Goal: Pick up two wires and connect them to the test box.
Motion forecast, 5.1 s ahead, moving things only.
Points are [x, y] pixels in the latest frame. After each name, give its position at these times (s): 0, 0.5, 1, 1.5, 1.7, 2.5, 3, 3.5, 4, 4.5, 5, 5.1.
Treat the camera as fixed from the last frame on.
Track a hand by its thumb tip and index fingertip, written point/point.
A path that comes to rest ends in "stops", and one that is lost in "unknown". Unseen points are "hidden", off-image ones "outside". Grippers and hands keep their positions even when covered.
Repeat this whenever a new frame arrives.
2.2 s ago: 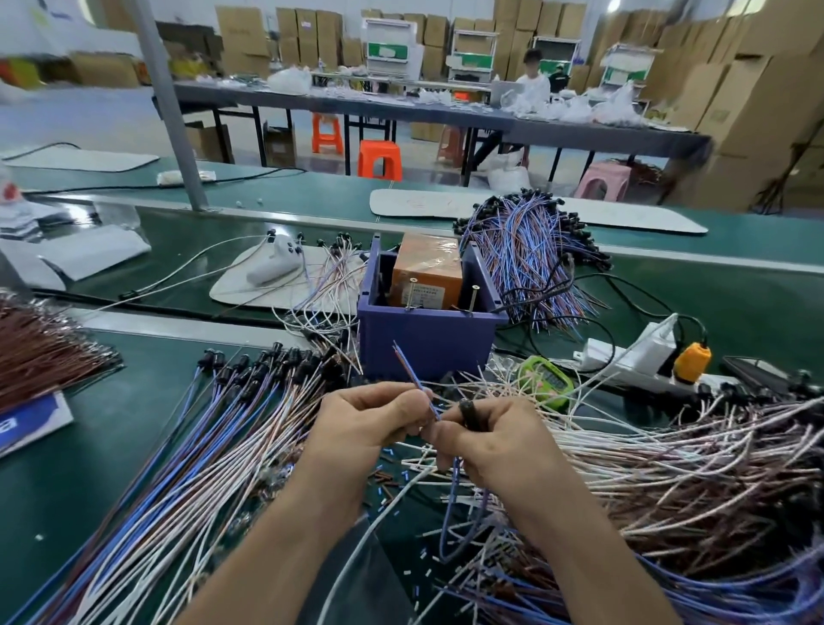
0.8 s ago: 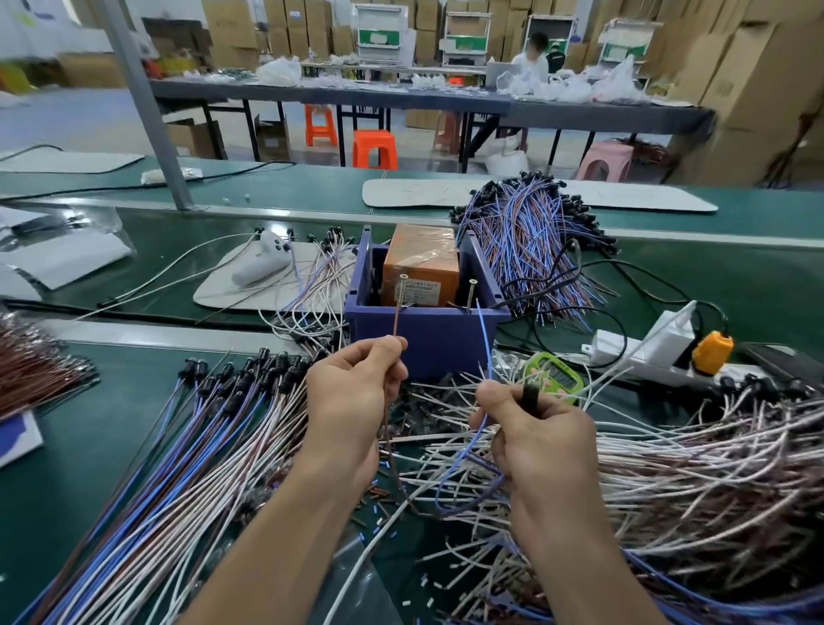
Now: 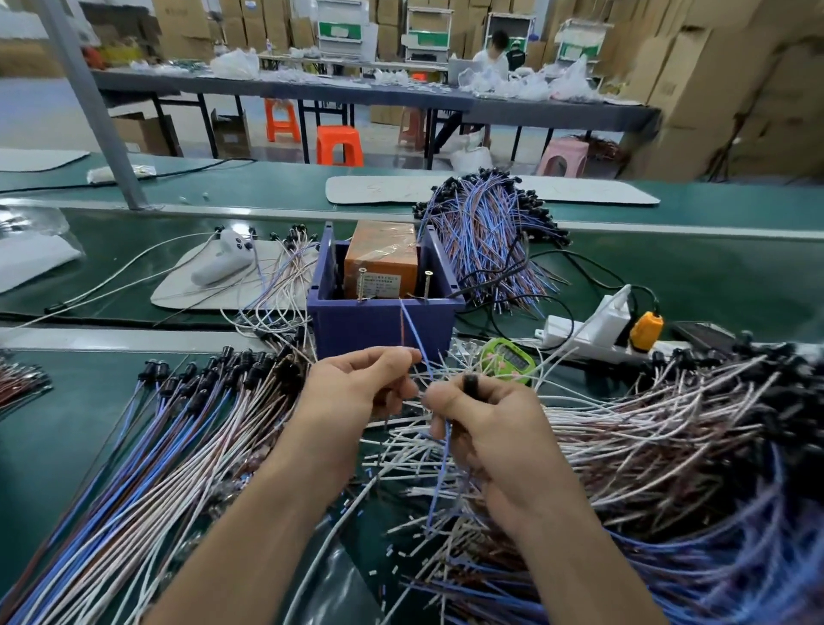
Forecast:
blue and brown wire pair with black socket: [439, 479] [621, 540] hidden hidden hidden hidden hidden hidden hidden hidden hidden hidden
blue and brown wire pair with black socket: hidden hidden hidden hidden hidden hidden hidden [335, 424] [437, 477] [480, 516] stops
left hand: [417, 354]/[420, 356] [491, 413]/[503, 436] [588, 480]/[574, 517] [517, 453]/[513, 479] [409, 451]/[396, 493] [173, 427]/[136, 394] [173, 422]/[192, 414] [314, 440]/[330, 417] [408, 444]/[411, 465] [375, 399]/[374, 399] [385, 402]/[384, 396] [360, 388]/[369, 389]
right hand: [424, 391]/[430, 412] [752, 451]/[708, 449] [814, 431]/outside [552, 430]/[597, 481] [407, 439]/[438, 474] [214, 383]/[219, 395] [197, 370]/[202, 362] [424, 324]/[372, 351] [415, 369]/[398, 431] [422, 407]/[417, 441] [431, 411]/[425, 444] [432, 416]/[426, 445]

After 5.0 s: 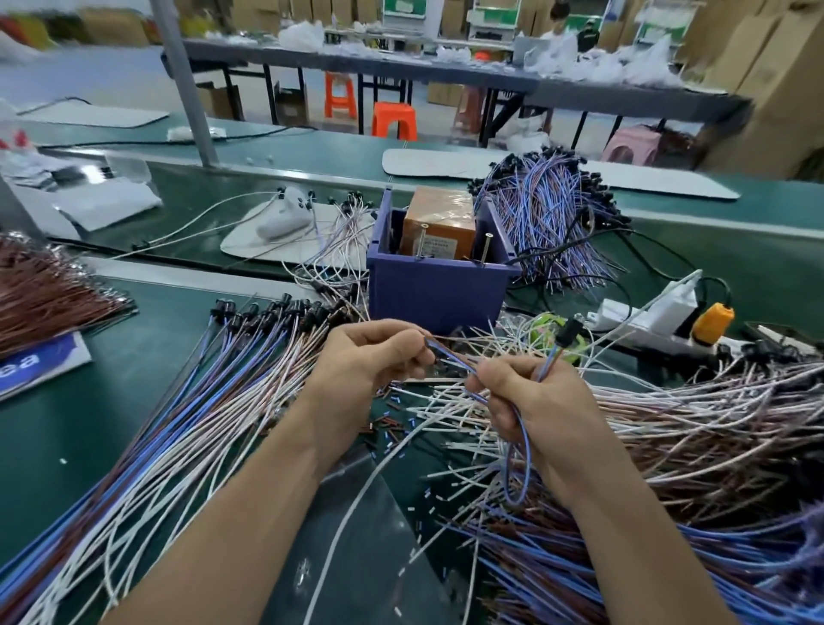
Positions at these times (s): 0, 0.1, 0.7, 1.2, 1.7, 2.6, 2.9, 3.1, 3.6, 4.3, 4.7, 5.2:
blue and brown wire pair with black socket: [519, 470] [519, 470] [484, 467] [460, 459] [456, 481] [487, 411] [483, 407] [476, 407] [479, 376] [476, 394] [466, 376] [462, 377]
left hand: [433, 348]/[432, 343] [410, 333]/[418, 335] [464, 366]/[472, 367] [468, 363]/[463, 357] [422, 348]/[435, 364] [439, 335]/[446, 349] [428, 455]/[447, 419] [428, 369]/[429, 363] [405, 309]/[357, 280] [395, 307]/[399, 280] [384, 286]/[395, 287] [386, 287]/[397, 289]
right hand: [475, 365]/[466, 394] [475, 370]/[467, 395] [474, 352]/[458, 383] [473, 349]/[450, 370] [484, 342]/[467, 371] [536, 314]/[523, 327] [511, 332]/[510, 349] [474, 350]/[478, 365] [472, 348]/[462, 351] [509, 290]/[481, 304] [502, 292]/[481, 312] [496, 293]/[479, 314]

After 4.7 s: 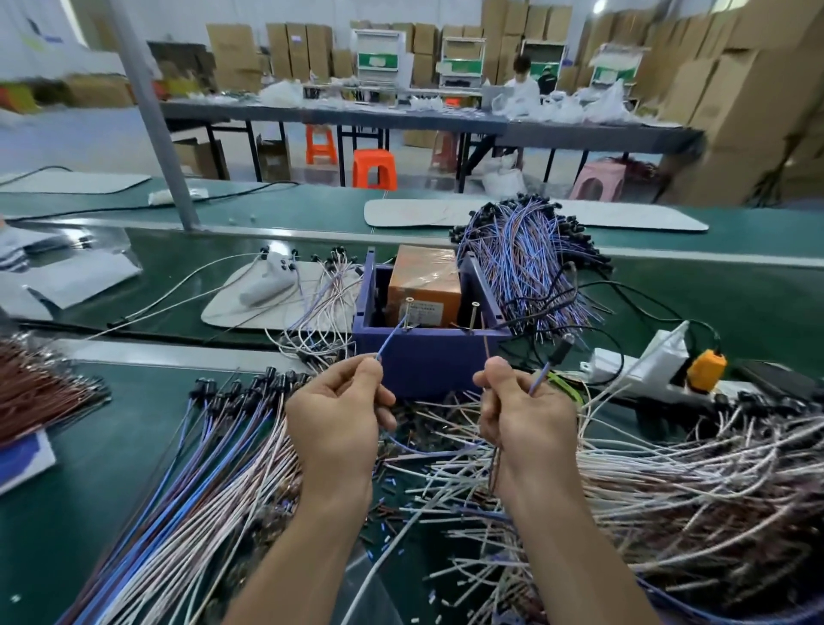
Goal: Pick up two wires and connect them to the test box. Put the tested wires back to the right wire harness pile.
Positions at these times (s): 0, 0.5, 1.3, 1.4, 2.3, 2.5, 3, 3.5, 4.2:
blue and brown wire pair with black socket: [463, 457] [460, 458] [459, 469] [458, 469] [550, 508] [594, 552] outside hidden hidden
left hand: [372, 364]/[383, 366] [373, 364]/[385, 368] [382, 366]/[391, 372] [383, 366]/[391, 371] [485, 391]/[497, 396] [524, 410]/[530, 447] [646, 535]/[654, 582] [629, 559]/[606, 603] [305, 514]/[291, 519]
right hand: [493, 362]/[474, 385] [487, 364]/[472, 388] [492, 368]/[475, 392] [491, 368]/[474, 391] [493, 404]/[498, 445] [616, 456]/[595, 469] outside outside [360, 507]/[333, 511]

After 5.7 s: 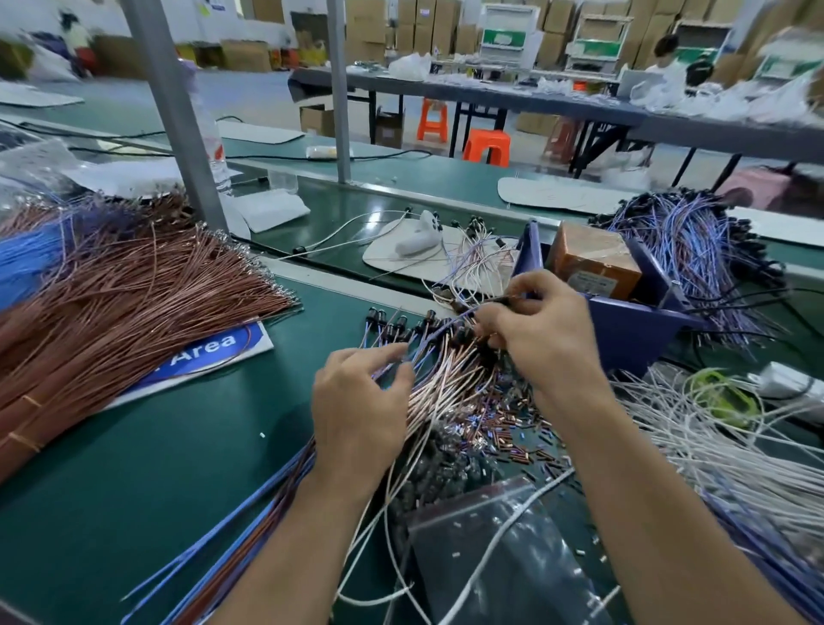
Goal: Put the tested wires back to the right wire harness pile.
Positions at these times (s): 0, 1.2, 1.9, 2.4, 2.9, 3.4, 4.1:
blue and brown wire pair with black socket: [418, 345] [634, 461] [694, 504] [674, 507] [671, 497] [642, 504] [629, 480]
left hand: [406, 362]/[407, 343] [651, 431]/[647, 411] [560, 344]/[554, 332] [564, 360]/[565, 360] [546, 367]/[554, 362] [624, 397]/[636, 397] [577, 350]/[599, 357]
right hand: [481, 311]/[499, 295] [633, 396]/[621, 429] [667, 414]/[665, 430] [649, 414]/[644, 432] [665, 407]/[659, 418] [638, 404]/[619, 421] [676, 398]/[658, 413]

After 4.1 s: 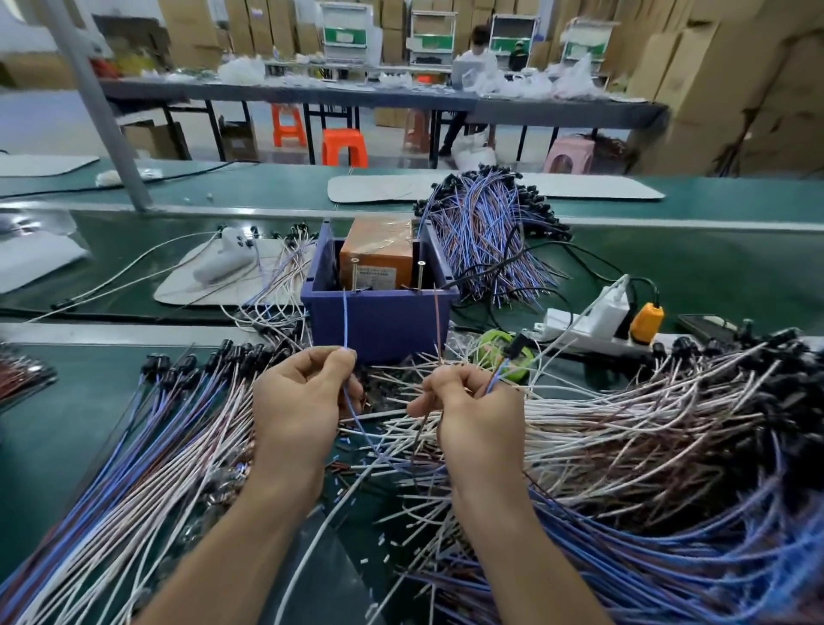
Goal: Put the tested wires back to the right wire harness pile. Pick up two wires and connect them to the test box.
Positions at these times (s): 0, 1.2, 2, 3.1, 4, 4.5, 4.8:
blue and brown wire pair with black socket: [406, 466] [406, 455] [399, 457] [491, 482] hidden hidden hidden
left hand: [347, 350]/[359, 353] [354, 334]/[367, 341] [361, 337]/[373, 344] [439, 378]/[432, 383] [505, 442]/[463, 460] [184, 414]/[187, 411] [217, 407]/[197, 392]
right hand: [439, 372]/[423, 392] [444, 357]/[429, 375] [430, 356]/[415, 369] [575, 450]/[562, 474] [761, 483]/outside [291, 452]/[281, 460] [265, 400]/[256, 419]

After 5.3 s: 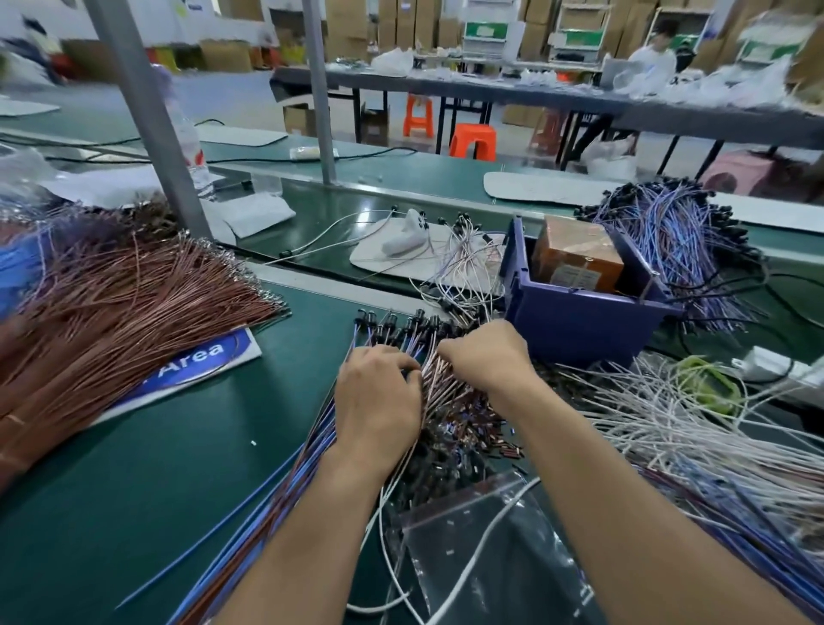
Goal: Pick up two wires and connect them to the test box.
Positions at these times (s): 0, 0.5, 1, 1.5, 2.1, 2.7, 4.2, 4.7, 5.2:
white and brown wire pair with black socket: hidden [491, 354] [615, 385] [701, 398] [749, 427] [751, 443] [629, 371] [668, 406] [597, 512]
left hand: [413, 362]/[415, 360] [483, 365]/[486, 344] [569, 379]/[595, 390] [664, 406]/[674, 418] [549, 400]/[564, 397] [617, 452]/[625, 427] [559, 361]/[568, 372] [604, 314]/[616, 309] [549, 312]/[552, 324]
right hand: [447, 351]/[463, 361] [498, 347]/[494, 350] [676, 383]/[684, 355] [734, 390]/[744, 408] outside outside [672, 355]/[671, 377] [653, 318]/[658, 323] [728, 334]/[713, 338]

